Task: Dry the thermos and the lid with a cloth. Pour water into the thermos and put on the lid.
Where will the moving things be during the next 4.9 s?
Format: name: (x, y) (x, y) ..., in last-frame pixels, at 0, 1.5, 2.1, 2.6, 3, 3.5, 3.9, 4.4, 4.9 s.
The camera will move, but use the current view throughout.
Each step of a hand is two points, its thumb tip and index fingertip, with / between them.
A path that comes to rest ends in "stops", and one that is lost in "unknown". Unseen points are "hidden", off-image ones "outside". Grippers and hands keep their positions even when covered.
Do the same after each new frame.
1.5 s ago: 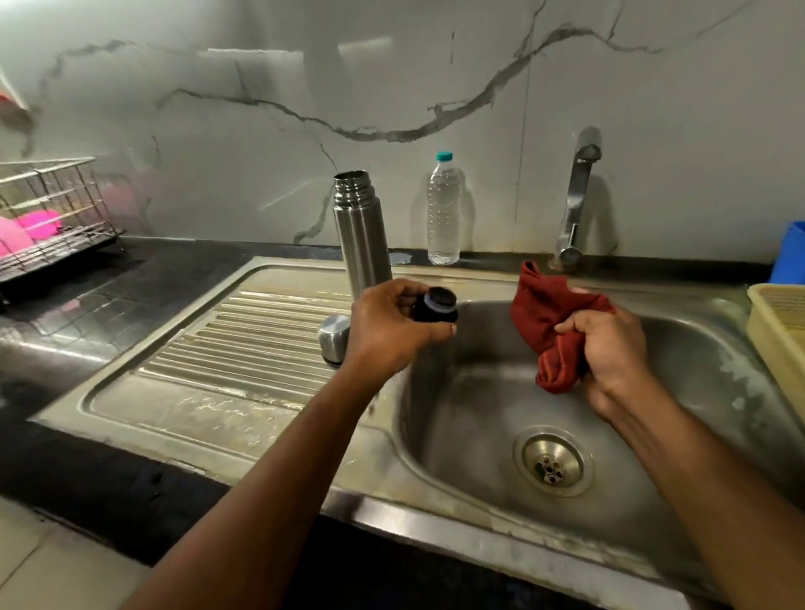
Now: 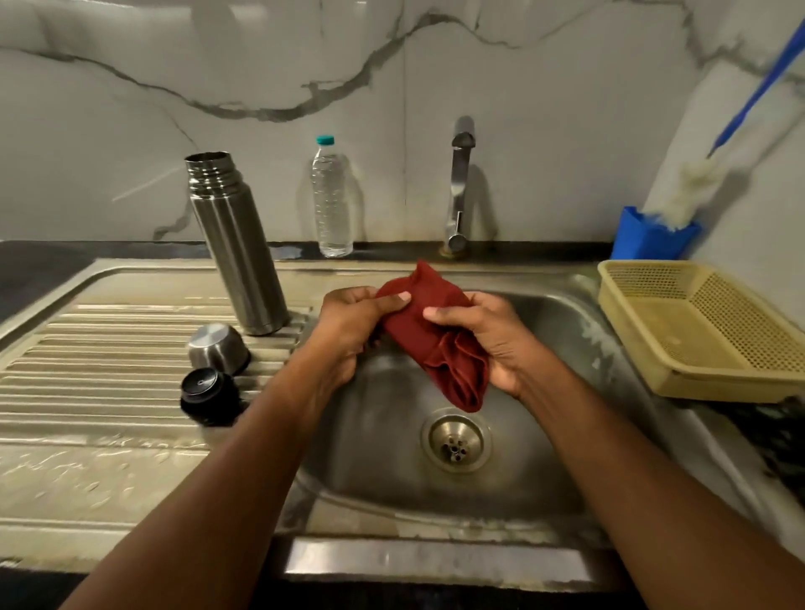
red cloth: (436, 337) (628, 277) (651, 323) (652, 322) (670, 316) stops
clear plastic bottle: (331, 200) (331, 200) (331, 200) (331, 200) (331, 200) (331, 200) (337, 199) (363, 204) (395, 300)
teal bottle cap: (324, 140) (324, 140) (324, 140) (324, 140) (324, 140) (324, 140) (325, 140) (341, 113) (384, 211)
left hand: (411, 297)/(400, 299) (636, 229)/(612, 197) (674, 299)/(679, 249) (660, 286)/(663, 253) (498, 216)/(481, 186) (341, 165)/(291, 152) (342, 167)/(314, 151) (378, 168)/(340, 134) (383, 222)/(393, 220)
right hand: (423, 318)/(432, 307) (705, 283)/(705, 283) (723, 311)/(754, 305) (758, 306)/(762, 298) (564, 264)/(573, 266) (351, 217)/(368, 198) unknown

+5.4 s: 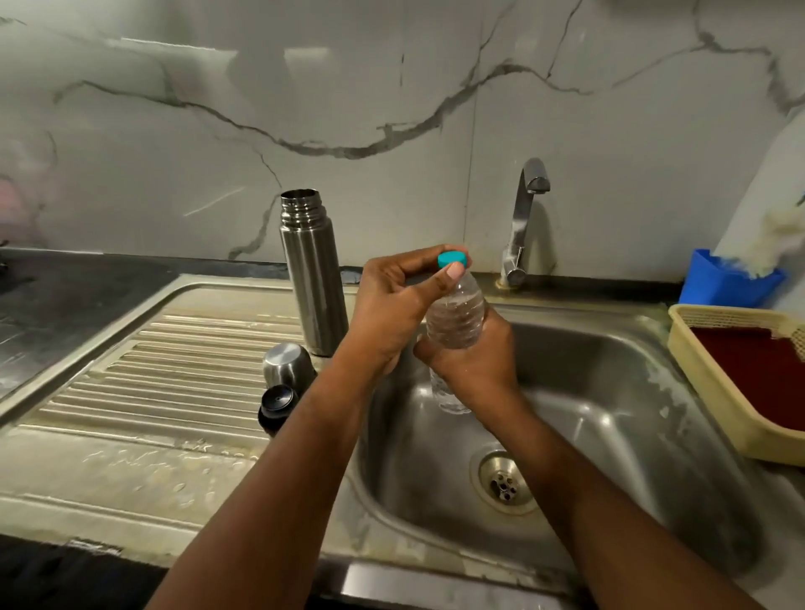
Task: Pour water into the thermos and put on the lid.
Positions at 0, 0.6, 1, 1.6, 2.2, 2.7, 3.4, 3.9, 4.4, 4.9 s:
steel thermos: (313, 274) (313, 274) (313, 274) (313, 274) (313, 274) (313, 274) (375, 273) (436, 349) (447, 365) (439, 356)
clear plastic bottle: (454, 332) (456, 334) (462, 336) (456, 342) (453, 348) (451, 351) (492, 324) (554, 275) (566, 214) (535, 173)
teal bottle cap: (453, 259) (444, 265) (449, 266) (391, 268) (231, 394) (235, 399) stops
left hand: (456, 267)/(454, 253) (458, 275)/(440, 245) (444, 272)/(447, 250) (405, 284)/(390, 259) (238, 403)/(234, 383) (268, 305)/(240, 273) (407, 273)/(366, 223) (464, 368)/(439, 310) (472, 388)/(451, 325) (467, 374)/(441, 311)
right hand: (412, 342)/(441, 305) (420, 348)/(446, 311) (425, 345)/(452, 309) (418, 352)/(443, 312) (414, 359)/(435, 324) (413, 362)/(433, 326) (451, 331)/(474, 296) (525, 324)/(533, 268) (564, 226)/(518, 198) (530, 169)/(492, 160)

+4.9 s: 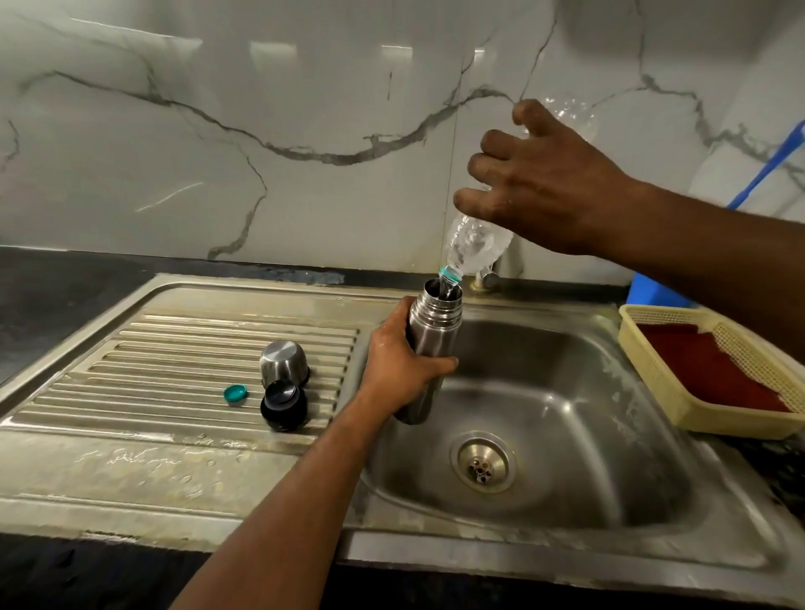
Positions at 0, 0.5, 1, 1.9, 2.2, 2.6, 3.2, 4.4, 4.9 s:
steel thermos: (429, 350) (430, 348) (427, 348) (425, 349) (426, 347) (425, 348) (422, 348) (375, 280) (313, 270)
clear plastic bottle: (516, 191) (528, 183) (523, 177) (508, 184) (508, 175) (508, 169) (493, 172) (517, 272) (432, 325)
left hand: (454, 365)/(430, 310) (457, 361)/(429, 307) (455, 360)/(427, 307) (454, 358)/(425, 305) (454, 358)/(425, 304) (454, 358)/(427, 307) (452, 358)/(424, 306) (407, 280)/(369, 233) (341, 265)/(306, 225)
right hand: (512, 187)/(480, 179) (526, 177)/(489, 161) (521, 172)/(489, 158) (497, 185)/(472, 171) (497, 178)/(473, 165) (498, 164)/(474, 155) (477, 176)/(462, 172) (474, 297)/(504, 253) (398, 334)/(421, 307)

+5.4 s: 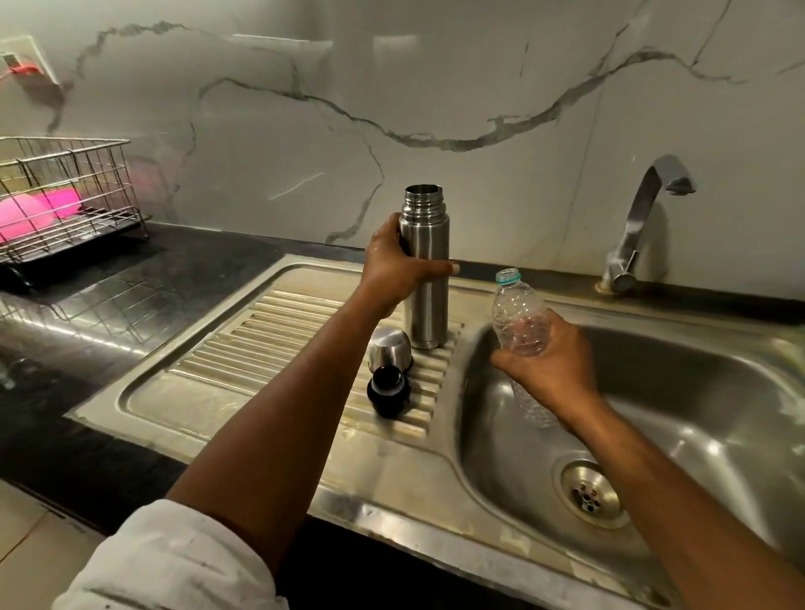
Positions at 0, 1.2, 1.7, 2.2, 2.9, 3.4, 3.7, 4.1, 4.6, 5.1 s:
clear plastic bottle: (526, 346) (511, 350) (532, 339) (525, 336) (534, 331) (536, 336) (534, 335) (547, 289) (531, 224) (519, 224)
teal bottle cap: hidden (359, 294) (500, 268) (507, 280) hidden hidden hidden (557, 219) (542, 170) (522, 169)
left hand: (456, 270)/(423, 224) (363, 295)/(365, 279) (508, 272)/(504, 255) (515, 279)/(508, 266) (522, 285)/(509, 281) (524, 290)/(514, 298) (523, 286)/(518, 295) (543, 256)/(521, 240) (518, 227)/(506, 214) (503, 240)/(489, 220)
right hand: (490, 357)/(511, 325) (478, 375)/(498, 340) (502, 368)/(523, 336) (499, 365)/(522, 339) (507, 358)/(542, 328) (507, 371)/(529, 337) (507, 377)/(515, 342) (529, 317)/(555, 277) (516, 243)/(543, 214) (510, 241)/(535, 226)

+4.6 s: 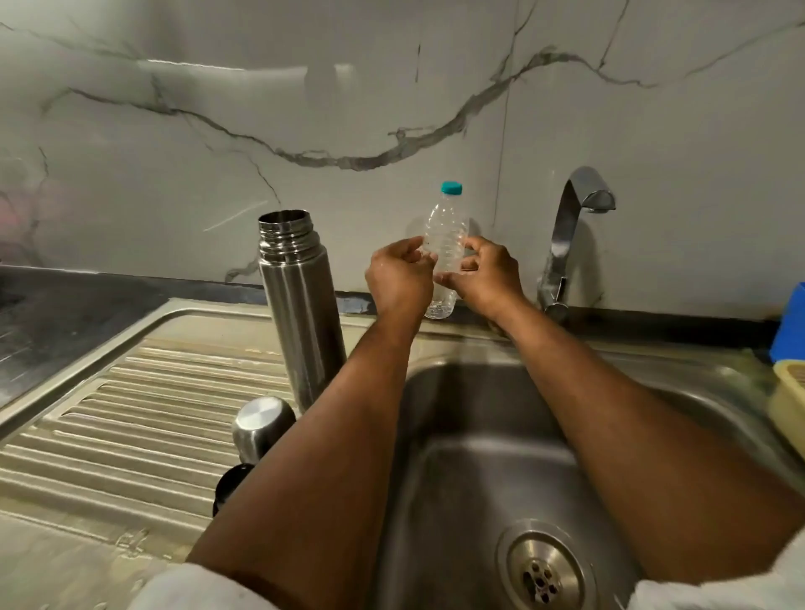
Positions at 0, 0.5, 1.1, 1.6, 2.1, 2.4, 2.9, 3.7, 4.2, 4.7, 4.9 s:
black thermos stopper: (230, 488) (230, 488) (230, 488) (230, 488) (230, 488) (240, 503) (326, 401) (382, 210) (311, 188) (308, 227) (303, 232)
steel thermos: (302, 312) (302, 312) (302, 312) (302, 312) (302, 312) (294, 314) (305, 318) (329, 342) (324, 344) stops
clear plastic bottle: (444, 252) (427, 255) (421, 256) (297, 289) stops
teal bottle cap: (452, 189) (430, 188) (437, 192) (428, 192) (428, 192) (428, 192) (428, 192) hidden hidden hidden hidden
left hand: (432, 256)/(418, 241) (417, 272)/(401, 248) (421, 271)/(405, 239) (383, 259)/(385, 227) (250, 316)/(222, 271) (313, 323)/(281, 268) (347, 329)/(313, 279) (373, 357)/(336, 294) (369, 353)/(330, 286) stops
right hand: (432, 274)/(461, 239) (426, 272)/(455, 252) (421, 269)/(449, 246) (409, 289)/(435, 261) (205, 502)/(252, 442) (190, 546)/(240, 460) (288, 428)/(320, 370) (372, 228)/(416, 158) (285, 230)/(297, 154) (330, 234)/(283, 185) (306, 243)/(282, 195)

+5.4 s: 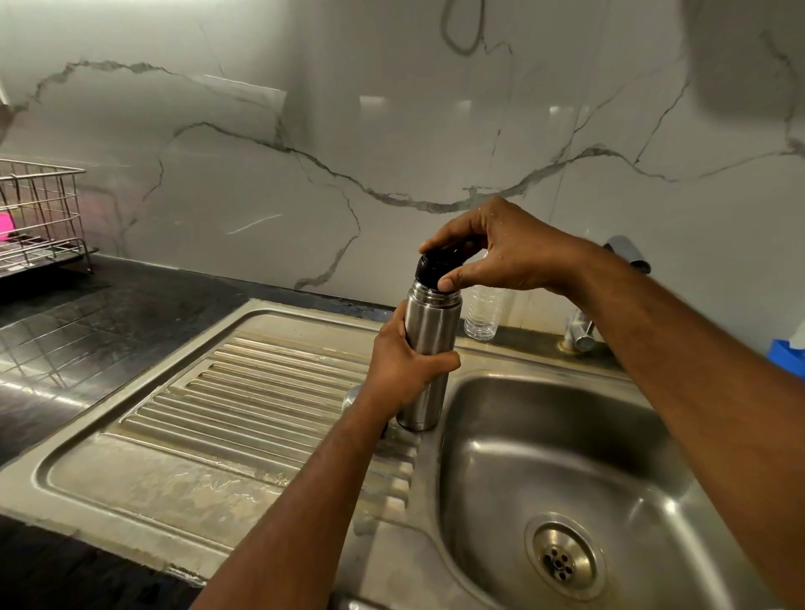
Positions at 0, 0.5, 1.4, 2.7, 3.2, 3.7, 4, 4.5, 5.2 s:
steel thermos: (429, 351) (429, 352) (431, 353) (427, 352) (431, 354) (426, 352) (426, 353) (424, 334) (424, 334)
steel thermos cup lid: (351, 400) (351, 400) (351, 400) (351, 400) (351, 400) (351, 400) (351, 400) (340, 437) (341, 381)
left hand: (460, 358)/(432, 308) (460, 359)/(432, 305) (460, 361)/(432, 308) (460, 358)/(427, 306) (466, 359)/(434, 306) (464, 359)/(428, 300) (441, 376)/(416, 310) (335, 420)/(349, 390) (350, 383)/(357, 346)
right hand: (444, 281)/(423, 244) (435, 282)/(430, 257) (434, 281)/(417, 257) (409, 252)/(441, 267) (407, 264)/(429, 276) (391, 267)/(428, 262) (408, 292)/(439, 254) (382, 432)/(387, 406) (375, 392)/(400, 349)

